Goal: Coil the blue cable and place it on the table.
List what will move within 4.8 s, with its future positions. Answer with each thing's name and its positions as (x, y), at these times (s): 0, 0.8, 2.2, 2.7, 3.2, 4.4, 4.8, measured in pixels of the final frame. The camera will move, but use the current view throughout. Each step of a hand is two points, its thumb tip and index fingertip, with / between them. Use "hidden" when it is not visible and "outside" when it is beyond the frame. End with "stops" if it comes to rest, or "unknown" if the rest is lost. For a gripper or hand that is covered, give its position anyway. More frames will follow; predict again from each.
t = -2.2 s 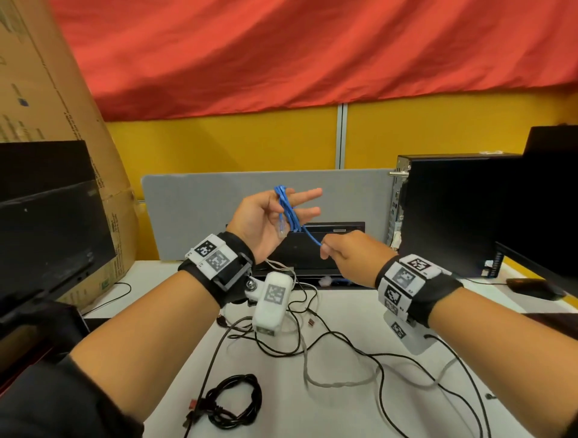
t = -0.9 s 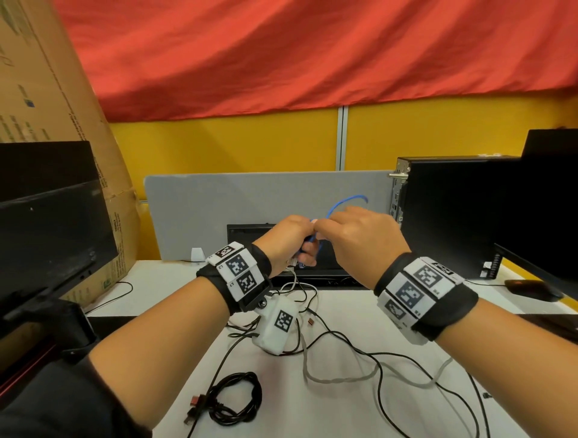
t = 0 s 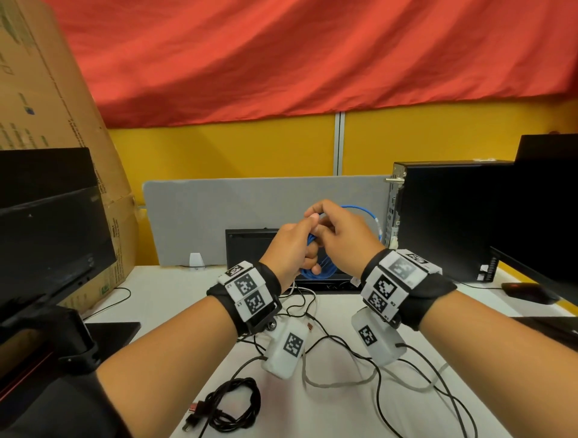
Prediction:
blue ethernet cable: (321, 257) (309, 250) (286, 239) (308, 247) (313, 254) (316, 251) (310, 251)
left hand: (315, 218)/(322, 238) (289, 210)/(307, 230) (265, 225)/(269, 234) (291, 221)/(292, 237) (303, 232)/(310, 244) (305, 213)/(309, 237) (298, 214)/(301, 235)
right hand: (315, 224)/(304, 217) (317, 236)/(306, 207) (343, 239)/(325, 238) (316, 213)/(322, 211) (311, 236)/(311, 243) (317, 250)/(312, 250) (302, 241)/(326, 239)

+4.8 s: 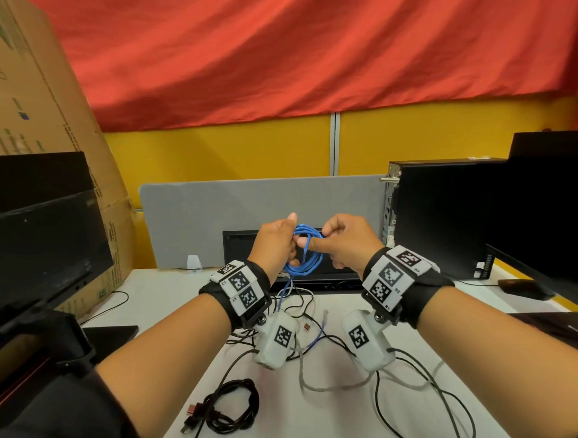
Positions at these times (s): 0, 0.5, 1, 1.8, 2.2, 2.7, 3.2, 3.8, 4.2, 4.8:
blue ethernet cable: (306, 251) (299, 246) (286, 245) (294, 238) (303, 240) (302, 245) (313, 244) (295, 237) (296, 236) (282, 230)
left hand: (293, 214)/(297, 236) (284, 210)/(288, 234) (272, 208)/(270, 234) (290, 213)/(279, 227) (294, 210)/(291, 225) (287, 218)/(299, 227) (302, 220)/(319, 233) (284, 212)/(281, 233) (283, 209)/(283, 228) (261, 215)/(270, 226)
right hand: (298, 242)/(322, 240) (320, 237)/(315, 240) (326, 236)/(329, 237) (317, 228)/(317, 239) (322, 240)/(323, 244) (302, 228)/(296, 237) (314, 231)/(309, 223) (312, 237)/(307, 245) (319, 228)/(314, 238) (327, 240)/(321, 250)

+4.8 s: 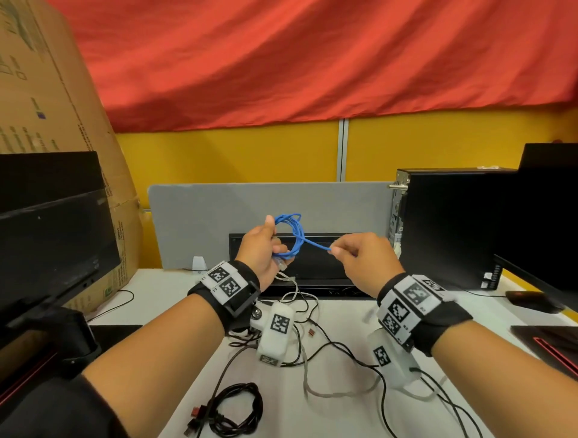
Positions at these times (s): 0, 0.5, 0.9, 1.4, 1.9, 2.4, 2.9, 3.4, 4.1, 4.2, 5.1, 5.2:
blue ethernet cable: (291, 235) (310, 227) (312, 228) (322, 240) (313, 247) (307, 242) (314, 236) (327, 245) (316, 243) (315, 243) (325, 262) (324, 270)
left hand: (270, 218)/(279, 230) (288, 217)/(300, 227) (291, 219)/(305, 232) (305, 226)/(312, 242) (301, 248)/(300, 252) (296, 246)/(298, 248) (309, 245)/(311, 246) (315, 245)/(323, 249) (310, 245)/(314, 247) (308, 245)/(311, 247) (320, 247)/(327, 259) (320, 244)/(323, 263)
right hand: (335, 246)/(329, 255) (325, 236)/(313, 230) (313, 238)/(306, 237) (316, 254)/(322, 255) (337, 247)/(334, 255) (345, 244)/(341, 247) (342, 239)/(333, 241) (337, 250)/(327, 241) (315, 266)/(321, 269) (312, 265)/(321, 271) (334, 242)/(326, 248) (333, 244)/(327, 248)

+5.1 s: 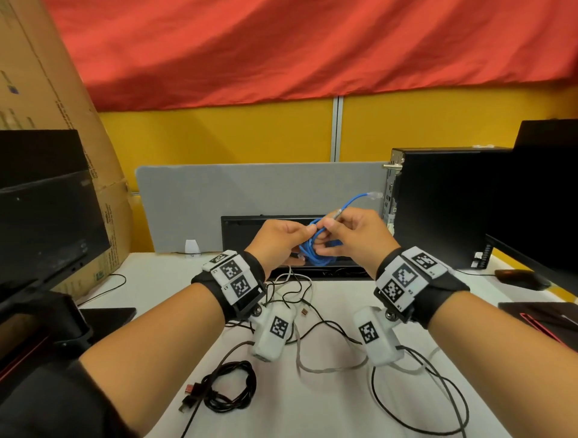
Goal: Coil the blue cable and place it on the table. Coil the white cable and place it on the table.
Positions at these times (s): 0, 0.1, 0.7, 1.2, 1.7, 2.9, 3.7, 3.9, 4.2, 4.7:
blue ethernet cable: (317, 242) (316, 250) (322, 256) (312, 252) (306, 265) (300, 257) (262, 321) (265, 359) (257, 382) (242, 366)
left hand: (312, 226)/(319, 239) (312, 223)/(315, 243) (312, 219)/(317, 245) (309, 224)/(316, 235) (304, 234)/(308, 247) (290, 226)/(289, 239) (257, 295)/(254, 307) (254, 342)/(250, 345) (248, 366)/(242, 369) (269, 317)/(262, 319)
right hand: (326, 221)/(318, 227) (325, 223)/(319, 228) (317, 211)/(321, 228) (317, 238)/(312, 217) (306, 255)/(309, 244) (291, 265)/(310, 277) (280, 326)/(288, 336) (279, 342)/(287, 357) (284, 351)/(301, 348) (318, 352)/(320, 358)

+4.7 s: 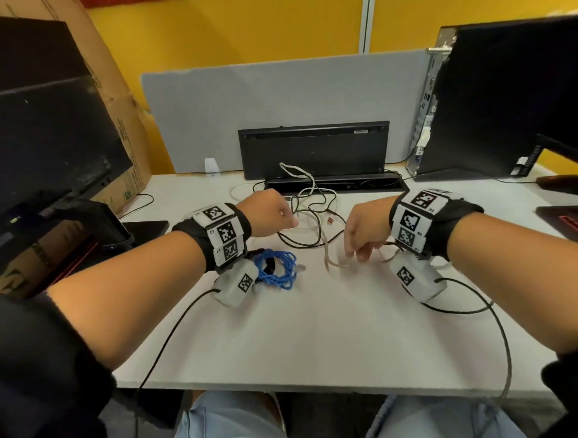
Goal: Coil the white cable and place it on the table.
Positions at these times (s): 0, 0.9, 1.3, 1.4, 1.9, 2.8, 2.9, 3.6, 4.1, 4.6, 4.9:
white cable: (341, 265) (376, 167) (378, 54) (377, 49) (363, 73) (356, 67) (357, 69) (365, 77) (366, 77) (374, 85) (371, 84)
left hand: (298, 219)/(290, 223) (369, 158)/(362, 175) (331, 78)/(327, 94) (319, 73)/(317, 88) (282, 75)/(280, 93) (345, 62)/(333, 83) (332, 65)/(325, 87) (298, 97)/(293, 116) (293, 110)/(285, 129) (291, 93)/(291, 109) (281, 107)/(276, 118)
right hand: (347, 249)/(349, 255) (396, 174)/(395, 185) (430, 61)/(422, 72) (436, 57)/(426, 64) (458, 76)/(449, 74) (375, 56)/(371, 69) (386, 58)/(382, 71) (450, 55)/(442, 67) (465, 42)/(457, 55) (471, 70)/(464, 79) (473, 60)/(466, 72)

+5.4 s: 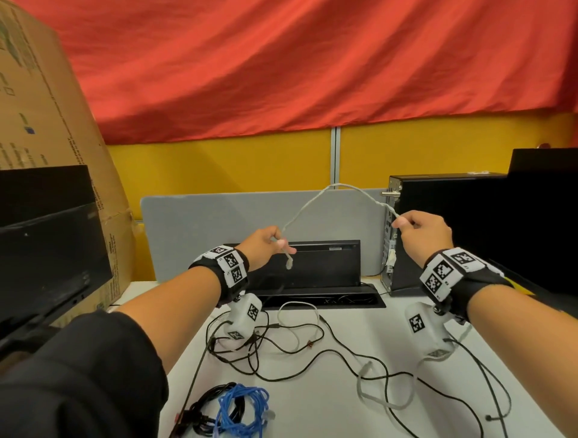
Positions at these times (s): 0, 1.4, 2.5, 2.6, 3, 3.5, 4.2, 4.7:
white cable: (341, 185) (327, 239) (309, 267) (311, 267) (317, 270) (303, 243) (306, 265) (316, 270)
left hand: (285, 242)/(282, 246) (253, 222)/(251, 231) (304, 272)/(319, 253) (298, 271)/(321, 261) (311, 262)/(323, 278) (282, 230)/(301, 234) (309, 261)/(314, 248) (318, 276)/(330, 283)
right hand: (400, 220)/(393, 226) (402, 267)/(398, 280) (326, 258)/(332, 269) (328, 251)/(333, 262) (330, 241)/(334, 252) (334, 258)/(341, 268) (312, 276)/(323, 276) (328, 253)/(347, 260)

